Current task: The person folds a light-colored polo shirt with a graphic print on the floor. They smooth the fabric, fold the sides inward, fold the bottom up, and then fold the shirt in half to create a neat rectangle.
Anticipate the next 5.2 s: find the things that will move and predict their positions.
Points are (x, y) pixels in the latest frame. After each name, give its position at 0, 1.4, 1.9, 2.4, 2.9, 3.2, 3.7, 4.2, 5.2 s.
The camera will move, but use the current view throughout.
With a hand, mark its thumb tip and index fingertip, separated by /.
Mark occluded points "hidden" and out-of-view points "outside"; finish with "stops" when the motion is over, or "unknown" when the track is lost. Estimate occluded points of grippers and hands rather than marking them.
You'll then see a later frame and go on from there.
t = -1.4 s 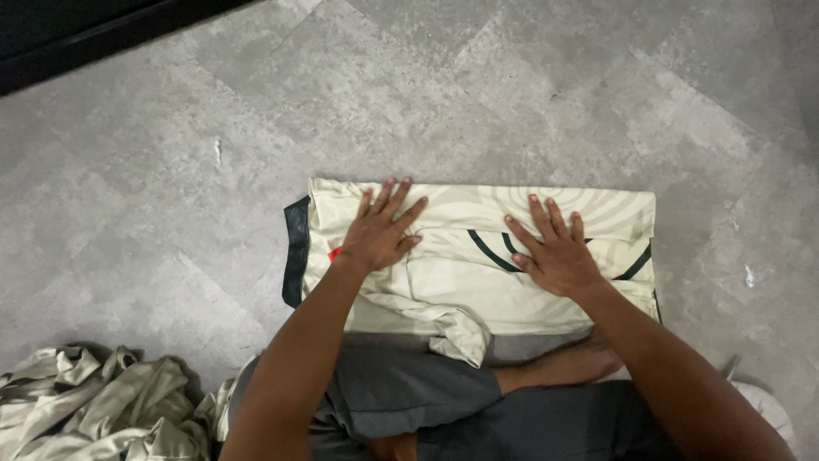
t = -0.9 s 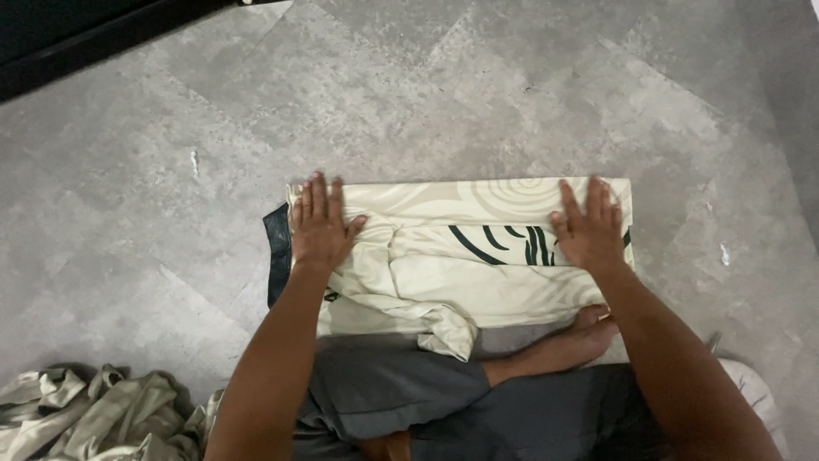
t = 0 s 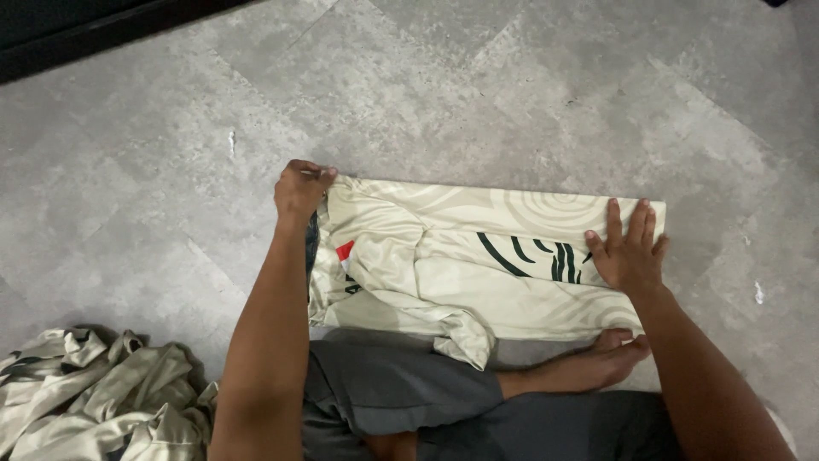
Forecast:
left hand: (332, 173)/(316, 173) (392, 210)/(354, 167) (398, 218)/(356, 167) (381, 200)/(359, 171) (376, 190)/(358, 169) (374, 193)/(358, 170) (377, 201)/(357, 169) (379, 208)/(358, 169) (381, 206)/(357, 167)
right hand: (587, 230)/(613, 203) (588, 234)/(615, 203) (582, 234)/(613, 198) (469, 336)/(454, 301) (562, 249)/(564, 227) (585, 242)/(585, 229) (599, 240)/(601, 225) (601, 239)/(609, 214) (665, 228)/(644, 225)

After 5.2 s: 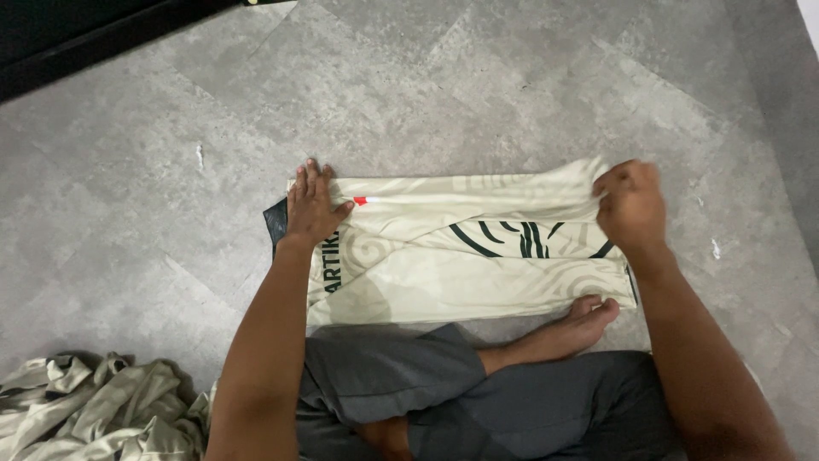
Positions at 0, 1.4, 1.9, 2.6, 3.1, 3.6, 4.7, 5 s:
left hand: (352, 203)/(325, 167) (407, 255)/(405, 252) (316, 206)/(319, 193) (304, 196)/(299, 173) (307, 188)/(308, 188) (336, 186)/(324, 189) (405, 232)/(391, 199) (394, 218)/(349, 182)
right hand: (618, 195)/(599, 194) (592, 198)/(586, 186) (593, 199)/(588, 189) (593, 210)/(589, 192) (613, 210)/(597, 196) (592, 204)/(589, 193) stops

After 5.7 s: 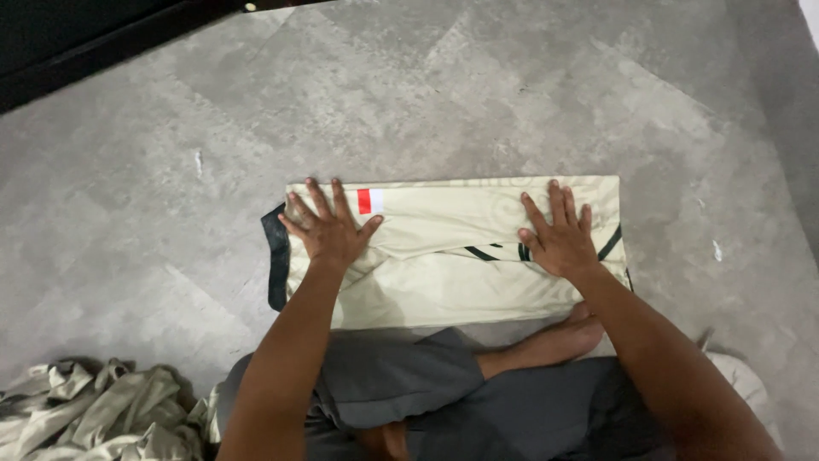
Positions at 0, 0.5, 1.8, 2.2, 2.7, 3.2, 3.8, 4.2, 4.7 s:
cream patterned polo shirt with dark collar: (450, 252) (434, 248) (406, 243) (419, 240) (431, 235) (414, 236) stops
left hand: (380, 216)/(334, 184) (366, 212)/(319, 181) (555, 189)/(571, 190) (563, 181)/(567, 180) (555, 169)/(561, 170) (511, 182)/(516, 172) (519, 168)/(505, 144) (523, 166)/(511, 142) (563, 211)/(561, 171)
right hand: (519, 228)/(523, 197) (565, 211)/(575, 182) (574, 247)/(578, 245) (576, 234)/(583, 235) (564, 240)/(575, 231) (543, 254)/(551, 237) (538, 253)/(554, 242) (534, 253)/(543, 248) (535, 255)/(538, 251)

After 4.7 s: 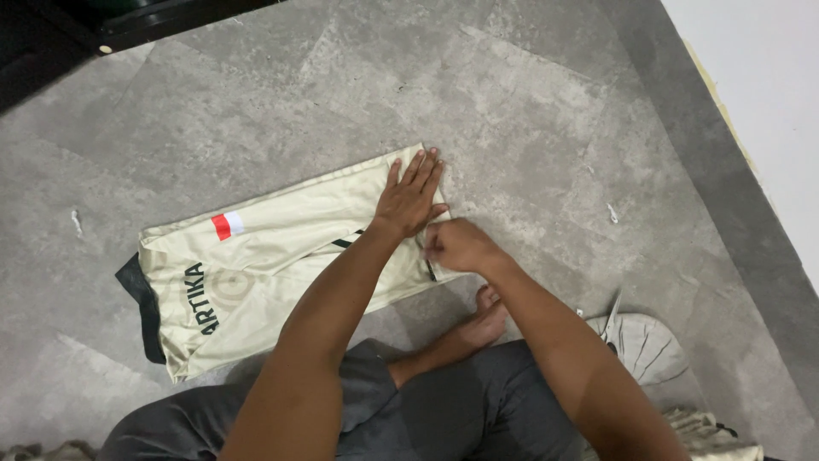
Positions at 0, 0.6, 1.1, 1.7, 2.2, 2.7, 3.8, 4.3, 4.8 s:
cream patterned polo shirt with dark collar: (298, 259) (300, 257) (302, 256) (351, 230) (322, 245) (300, 261) (311, 253) stops
left hand: (448, 205)/(440, 165) (431, 181)/(437, 174) (423, 189)/(429, 184) (465, 143)/(469, 142) (388, 179)/(382, 183) (289, 229)/(287, 228) (313, 233)/(308, 226) (289, 222)/(287, 216) (306, 227)/(302, 224)
right hand: (424, 255)/(431, 249) (451, 234)/(451, 233) (445, 236)/(453, 229) (495, 199)/(501, 190) (414, 240)/(414, 226) (317, 279)/(312, 268) (318, 284)/(319, 274) stops

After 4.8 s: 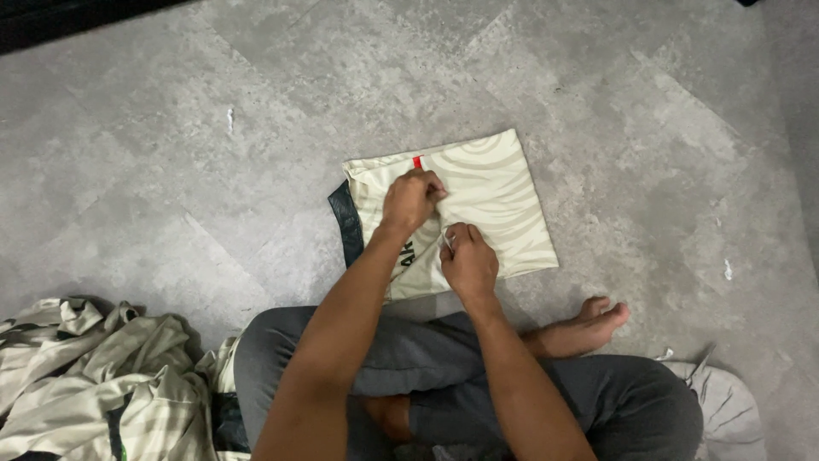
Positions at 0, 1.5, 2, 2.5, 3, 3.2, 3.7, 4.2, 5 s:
left hand: (444, 194)/(441, 190) (282, 157)/(286, 152) (312, 174)/(312, 164) (330, 169)/(320, 158) (439, 177)/(415, 183) (453, 177)/(435, 186) (415, 168)/(402, 174) (414, 160)/(405, 164) (386, 169)/(383, 175)
right hand: (447, 248)/(450, 238) (436, 245)/(436, 236) (432, 250)/(432, 237) (430, 247)/(431, 232) (449, 261)/(455, 244) (462, 255)/(466, 243) (425, 269)/(425, 243) (427, 262)/(425, 239) (401, 278)/(394, 258)

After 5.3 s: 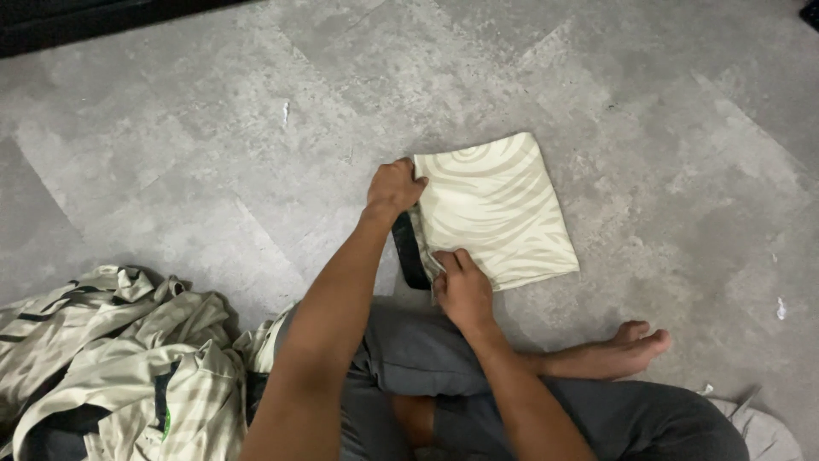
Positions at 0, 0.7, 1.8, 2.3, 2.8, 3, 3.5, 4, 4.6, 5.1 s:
cream patterned polo shirt with dark collar: (488, 214) (480, 218) (475, 219) (475, 217) (477, 217) (478, 217) (478, 215) (469, 232) stops
left hand: (425, 181)/(410, 184) (409, 178)/(405, 177) (398, 170)/(376, 162) (404, 170)/(389, 160) (403, 167)/(384, 160) (436, 185)/(418, 163) (469, 203)/(454, 166) (462, 218)/(461, 177) (534, 236)/(536, 189) (541, 165)/(531, 162)
right hand: (442, 276)/(436, 255) (428, 282)/(419, 271) (419, 294)/(423, 299) (412, 300)/(420, 282) (419, 296)/(423, 288) (425, 277)/(429, 266) (422, 290)/(423, 255) (455, 257)/(463, 228) (471, 256)/(501, 220) (475, 248)/(504, 211)

